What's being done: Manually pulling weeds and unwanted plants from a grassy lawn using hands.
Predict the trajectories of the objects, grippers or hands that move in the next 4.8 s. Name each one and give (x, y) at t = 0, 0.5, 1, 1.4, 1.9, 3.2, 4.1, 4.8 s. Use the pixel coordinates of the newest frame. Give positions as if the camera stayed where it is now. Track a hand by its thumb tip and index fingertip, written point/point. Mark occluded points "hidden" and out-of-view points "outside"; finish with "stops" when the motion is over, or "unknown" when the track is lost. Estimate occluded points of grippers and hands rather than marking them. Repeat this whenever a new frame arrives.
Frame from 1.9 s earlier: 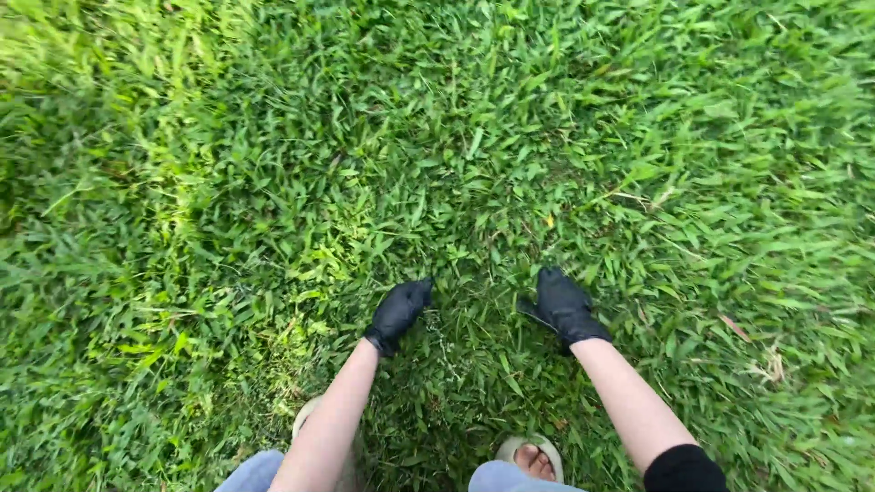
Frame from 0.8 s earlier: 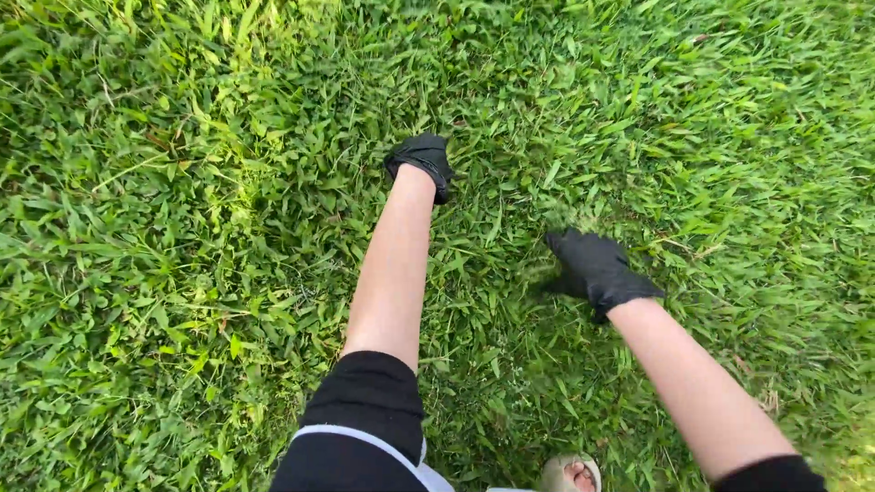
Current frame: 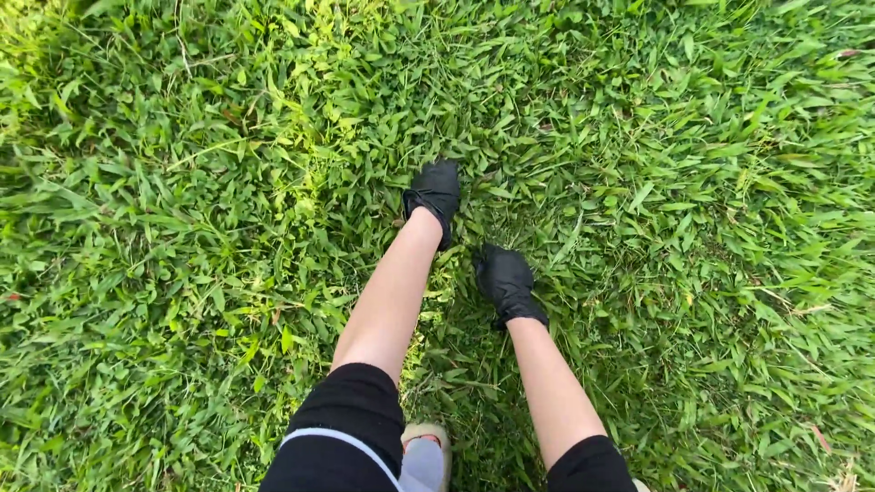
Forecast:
small bunch of green weeds: (497, 232) (493, 245) (484, 247) (485, 245) (484, 244) (447, 259) (503, 218) (427, 261)
left hand: (451, 180)/(451, 163) (468, 163)/(436, 95) (425, 149)/(406, 129) (420, 161)/(405, 158) (411, 177)/(403, 187) (397, 260)/(388, 263) (351, 201)/(333, 193) (372, 257)/(367, 251)
right hand: (477, 259)/(482, 251) (481, 254)/(487, 254) (478, 248)/(483, 248) (479, 247)/(483, 246) (480, 248)/(484, 247) (435, 280)/(449, 252) (488, 252)/(490, 226) (426, 271)/(421, 274)

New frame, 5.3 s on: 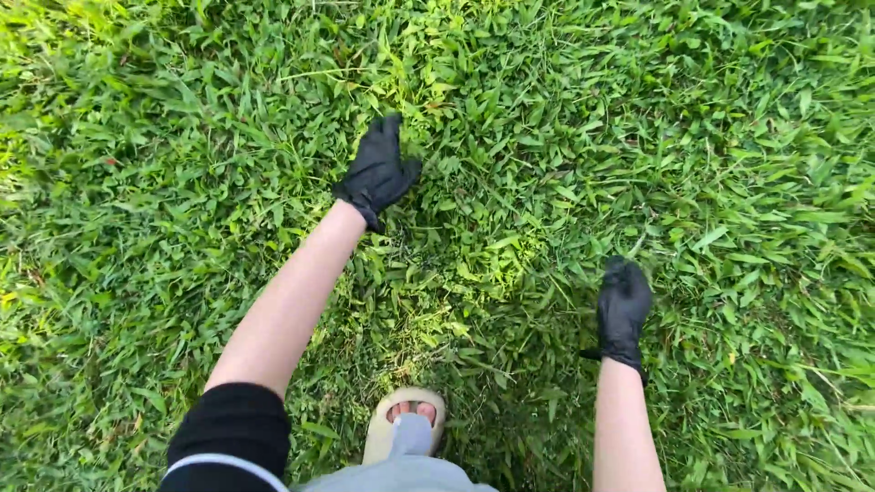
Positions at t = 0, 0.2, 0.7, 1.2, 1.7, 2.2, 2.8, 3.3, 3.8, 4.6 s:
small bunch of green weeds: (622, 254) (540, 245) (547, 258) (547, 249) (548, 243) (549, 249) (628, 320) (606, 301) (687, 346) (608, 274)
left hand: (418, 162)/(399, 123) (420, 121)/(385, 54) (357, 121)/(340, 120) (452, 195)/(451, 186) (454, 153)/(418, 118) (459, 266)/(454, 255) (520, 263)/(485, 235) (476, 257)/(472, 249) (480, 256)/(473, 255) (502, 187)/(509, 119)
right hand: (608, 268)/(607, 260) (512, 273)/(533, 245) (498, 279)/(536, 250) (500, 274)/(540, 244) (496, 270)/(537, 240) (499, 278)/(535, 247) (608, 322)/(612, 328) (583, 314)/(591, 313) (665, 337)/(663, 330) (567, 281)/(586, 284)

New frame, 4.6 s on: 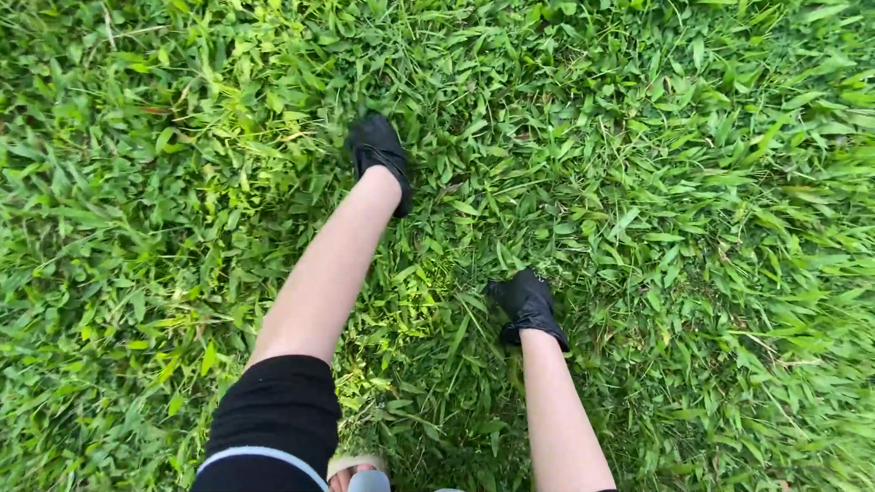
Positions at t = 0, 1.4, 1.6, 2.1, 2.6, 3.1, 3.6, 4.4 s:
small bunch of green weeds: (530, 271) (538, 267) (539, 266) (541, 267) (538, 268) (506, 293) (587, 292) (680, 375)
left hand: (396, 206)/(386, 129) (388, 198)/(363, 178) (378, 218)/(369, 203) (365, 211)/(356, 205) (360, 264)/(354, 265) (355, 243)/(300, 171) (341, 259)/(340, 249) (492, 306)/(499, 275)
right hand: (489, 289)/(513, 284) (495, 282)/(522, 277) (497, 282)/(523, 278) (494, 279)/(524, 273) (497, 277)/(522, 266) (490, 308)/(494, 297) (542, 284)/(567, 290) (665, 365)/(664, 375)

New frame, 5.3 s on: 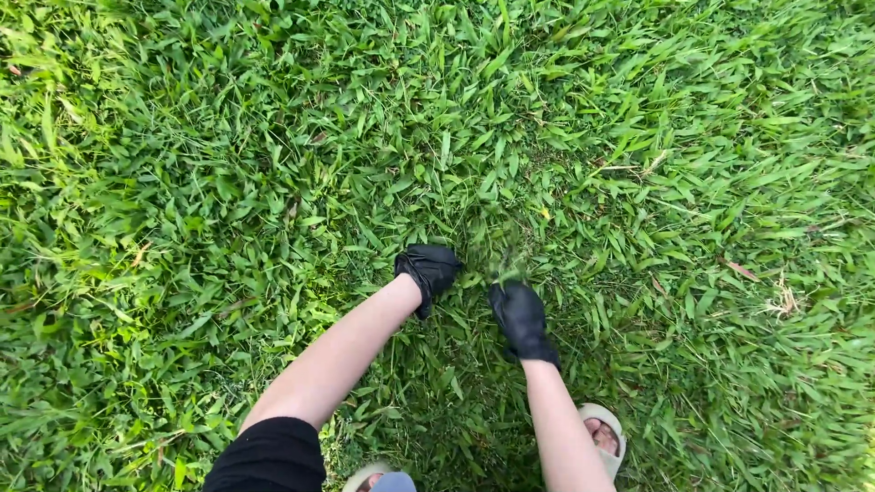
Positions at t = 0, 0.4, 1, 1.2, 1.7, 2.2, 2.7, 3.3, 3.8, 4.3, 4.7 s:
small bunch of green weeds: (506, 267) (580, 257) (633, 182) (654, 153) (714, 67) (612, 88) (611, 120) hidden hidden hidden (723, 34)
left hand: (444, 266)/(442, 264) (456, 299)/(455, 296) (360, 232)/(348, 219) (381, 244)/(371, 224) (482, 229)/(467, 168) (497, 204)/(474, 182) (503, 169)/(497, 150) (551, 139)/(542, 132) (553, 147)/(542, 113) (552, 139)/(529, 128) (555, 145)/(547, 149)
right hand: (495, 291)/(497, 292) (563, 255)/(573, 265) (690, 131)/(719, 88) (689, 163)/(702, 141) (670, 129)/(685, 101) (595, 127)/(608, 114) (612, 137)/(616, 139) (613, 150)/(606, 148) (605, 154)/(602, 151) (763, 175)/(759, 180) (674, 87)/(696, 78)

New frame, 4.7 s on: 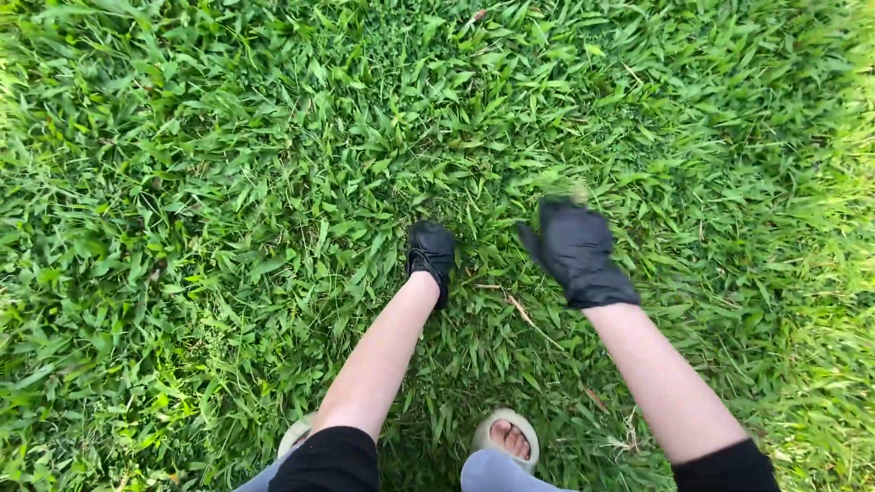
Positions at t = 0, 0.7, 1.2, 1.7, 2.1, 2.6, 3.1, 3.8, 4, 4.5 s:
small bunch of green weeds: (563, 191) hidden hidden hidden hidden (599, 196) hidden hidden hidden hidden
left hand: (442, 238)/(437, 240) (436, 267)/(437, 264) (403, 262)/(395, 261) (476, 262)/(486, 217) (478, 264)/(489, 211) (487, 257)/(497, 242) (459, 238)/(464, 235) (463, 261)/(466, 266) (444, 297)/(445, 301) (492, 268)/(484, 265)
right hand: (513, 231)/(542, 222) (487, 256)/(497, 255) (482, 260)/(493, 262) (493, 262)/(512, 261) (492, 297)/(500, 307) (552, 241)/(570, 210) (536, 245)/(539, 245) (530, 258)/(539, 263) (527, 261)/(534, 263) (538, 284)/(540, 300)

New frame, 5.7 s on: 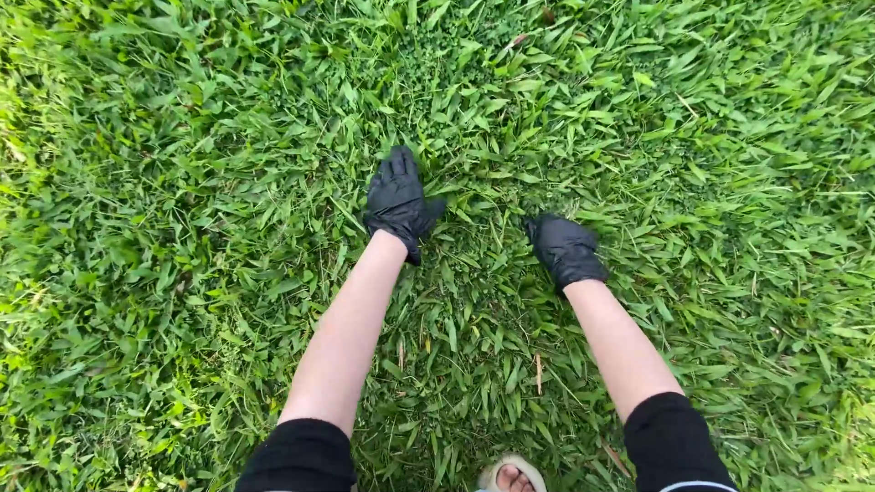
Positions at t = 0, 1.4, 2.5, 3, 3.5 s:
left hand: (441, 199)/(399, 146) (423, 184)/(356, 142) (410, 210)/(397, 209) (305, 299)/(304, 298) (347, 230)/(328, 169)
right hand: (525, 223)/(538, 230) (508, 295)/(534, 279) (543, 280)/(548, 276) (540, 288)/(546, 281) (501, 258)/(512, 246)

